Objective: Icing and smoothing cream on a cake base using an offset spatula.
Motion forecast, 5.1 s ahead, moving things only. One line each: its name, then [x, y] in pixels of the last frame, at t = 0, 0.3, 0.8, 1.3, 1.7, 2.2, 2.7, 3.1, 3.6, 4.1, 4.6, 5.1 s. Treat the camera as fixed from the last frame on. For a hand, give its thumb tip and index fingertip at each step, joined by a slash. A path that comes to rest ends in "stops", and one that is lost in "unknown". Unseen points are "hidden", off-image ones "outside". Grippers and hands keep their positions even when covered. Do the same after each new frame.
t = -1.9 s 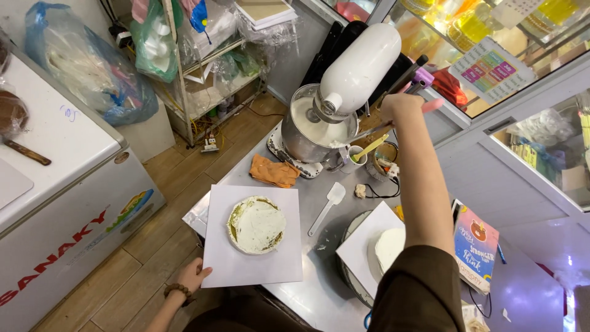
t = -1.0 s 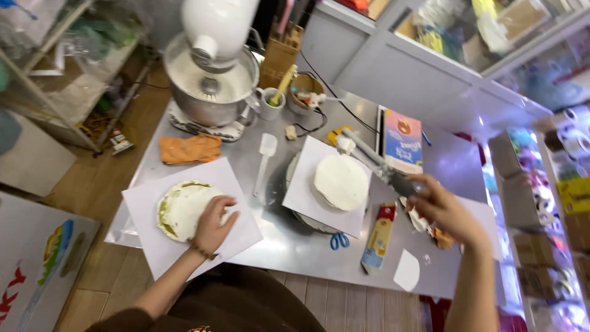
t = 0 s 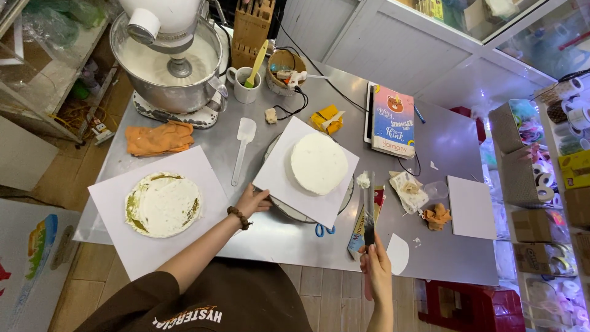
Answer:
offset spatula with pink handle: [369, 231] [355, 231] [364, 193] [313, 166] [293, 158] [294, 178] [290, 172] [284, 172] [283, 174] [283, 179] [283, 162] [294, 181]
white frosted cake on square board: [318, 164] [316, 165] [319, 165] [319, 175] [319, 173] [314, 174] [316, 176] [312, 176] [304, 171] [301, 165] [303, 166] [305, 162]
left hand: [268, 191]/[262, 185] [274, 202]/[268, 194] [259, 181]/[258, 183] [225, 186]/[255, 188] [228, 193]/[257, 196] [220, 188]/[247, 183] [240, 192]/[260, 196] [232, 187]/[255, 193] [229, 187]/[255, 192] [214, 182]/[245, 179] [216, 184]/[248, 182] [222, 189]/[256, 189]
right hand: [371, 248]/[371, 230] [355, 243]/[357, 227] [375, 209]/[369, 197] [323, 164]/[317, 162] [306, 152]/[305, 156] [308, 165]/[310, 169] [307, 164]/[307, 168] [300, 165]/[300, 168] [301, 165]/[301, 168] [298, 166]/[298, 171] [300, 157]/[299, 159] [310, 168]/[308, 170]

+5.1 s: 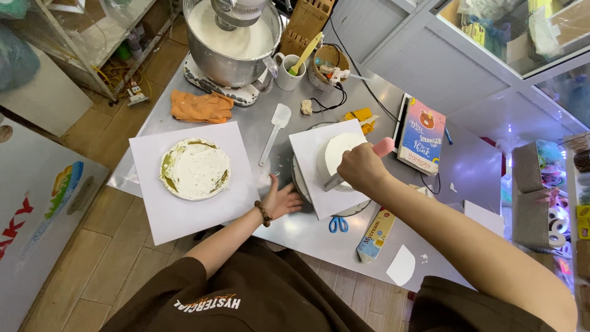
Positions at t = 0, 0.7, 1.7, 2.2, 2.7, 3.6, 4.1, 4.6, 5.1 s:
offset spatula with pink handle: [343, 173] [347, 182] [341, 180] [345, 177] [350, 185] [354, 185] [402, 197] [389, 202] [359, 174]
left hand: [267, 169]/[295, 177] [272, 167]/[302, 180] [266, 159]/[298, 171] [261, 151]/[290, 156] [261, 147]/[288, 146] [269, 154]/[300, 173] [287, 152]/[302, 167] [306, 193]/[304, 189] [307, 204]/[304, 199]
right hand: [361, 163]/[359, 165] [367, 171]/[363, 172] [359, 171]/[356, 175] [364, 167]/[360, 171] [369, 176]/[366, 181] [372, 175]/[367, 179] [404, 224]/[408, 209] [385, 229]/[388, 213] [361, 199]/[364, 185]

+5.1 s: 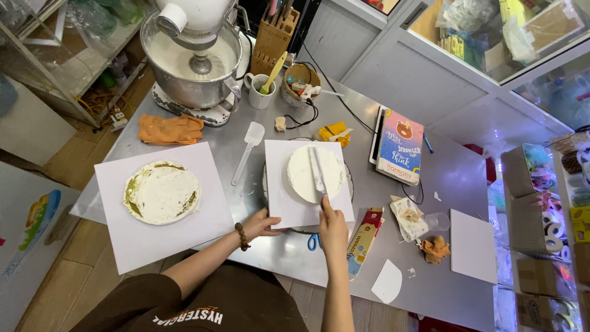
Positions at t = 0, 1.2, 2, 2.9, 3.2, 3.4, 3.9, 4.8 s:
offset spatula with pink handle: [322, 186] [332, 193] [326, 191] [358, 191] [323, 211] [352, 192] [355, 190] [331, 266]
left hand: [278, 220]/[276, 215] [280, 220]/[280, 213] [246, 172]/[256, 180] [227, 164]/[257, 174] [223, 167]/[253, 170] [233, 172]/[260, 185] [230, 168]/[260, 180] [237, 180]/[263, 190]
right hand: [324, 212]/[328, 198] [331, 218]/[333, 204] [336, 216]/[335, 203] [360, 214]/[361, 201] [337, 231]/[334, 216] [355, 217]/[355, 203] [358, 213]/[358, 199] [325, 272]/[332, 266]

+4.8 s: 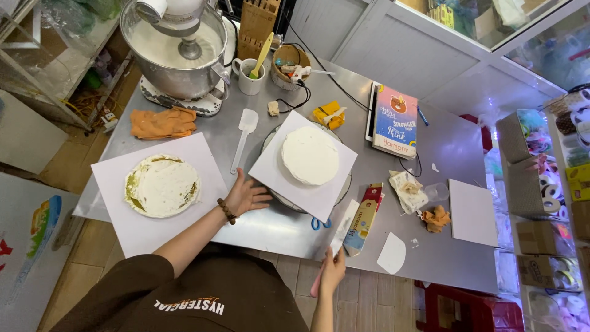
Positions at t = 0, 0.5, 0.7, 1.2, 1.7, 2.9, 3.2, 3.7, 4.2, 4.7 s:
offset spatula with pink handle: [336, 244] [336, 226] [332, 230] [340, 227] stops
white frosted cake on square board: [310, 157] [310, 157] [310, 157] [310, 157] [310, 157] [273, 178] [285, 169] [311, 151] stops
round metal cake turntable: [305, 170] [305, 170] [305, 170] [305, 170] [305, 170] [275, 190] [283, 183] [308, 166] stops
crumpled orange wiping cloth: [163, 123] [163, 123] [163, 123] [177, 127] [169, 129] [163, 129] [163, 129] [163, 129] [163, 129] [169, 121]
clear plastic scraper with red edge: hidden hidden hidden hidden hidden hidden [340, 166] [395, 191] [282, 198] [249, 196]
left hand: [236, 168]/[263, 176] [237, 228]/[246, 232] [191, 197]/[200, 194] [180, 131]/[151, 118] [160, 139]/[152, 128] [266, 228]/[252, 226] [276, 216]/[262, 214] [302, 201]/[277, 198] [185, 163]/[184, 161] [162, 122]/[159, 116]
right hand: [331, 251]/[337, 244] [326, 237]/[337, 233] [326, 239]/[336, 231] [327, 311]/[334, 298] [340, 313]/[347, 301] [323, 195]/[327, 172] [336, 171]/[336, 172] [396, 186]/[384, 192] [290, 192]/[284, 202] [260, 186]/[249, 193]

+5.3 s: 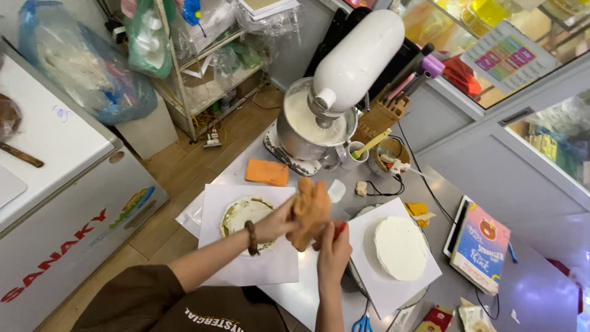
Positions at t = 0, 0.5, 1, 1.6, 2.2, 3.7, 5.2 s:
crumpled orange wiping cloth: [310, 212] [372, 255] [397, 326] outside outside outside [317, 214]
clear plastic scraper with red edge: [334, 231] [364, 301] outside outside outside outside outside
left hand: [303, 220]/[303, 205] [369, 270]/[369, 253] outside outside/[404, 300] outside outside/[395, 315] [332, 237]/[337, 222]
right hand: [332, 227]/[328, 227] [371, 308]/[371, 310] outside outside outside outside outside

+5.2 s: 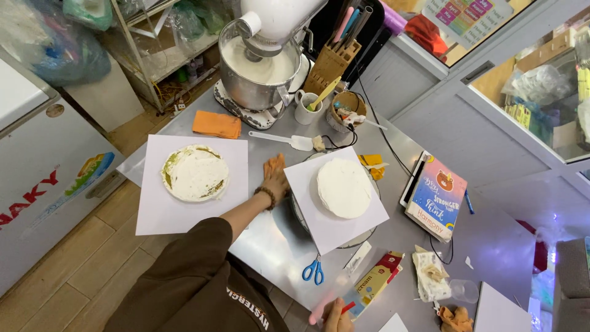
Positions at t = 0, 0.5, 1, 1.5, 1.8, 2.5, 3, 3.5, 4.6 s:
crumpled orange wiping cloth: [274, 167] [271, 155] [280, 210] [227, 121] [218, 123] stops
clear plastic scraper with red edge: [339, 300] [317, 279] [291, 250] [269, 240] [302, 255] [375, 227] [369, 236] [367, 234] [381, 235]
left hand: [288, 187]/[293, 173] [288, 168]/[286, 161] [268, 219]/[272, 222] [240, 125]/[236, 125] [240, 147]/[252, 145] [279, 162]/[296, 187] [268, 175]/[291, 187] [274, 180]/[298, 195] [266, 176]/[297, 185]
right hand: [340, 301]/[324, 316] [323, 275]/[309, 293] [295, 250]/[284, 268] [269, 239]/[259, 256] [289, 255]/[293, 254] [368, 231]/[371, 229] [366, 242]/[367, 238] [365, 240]/[366, 235] [376, 237]/[380, 232]

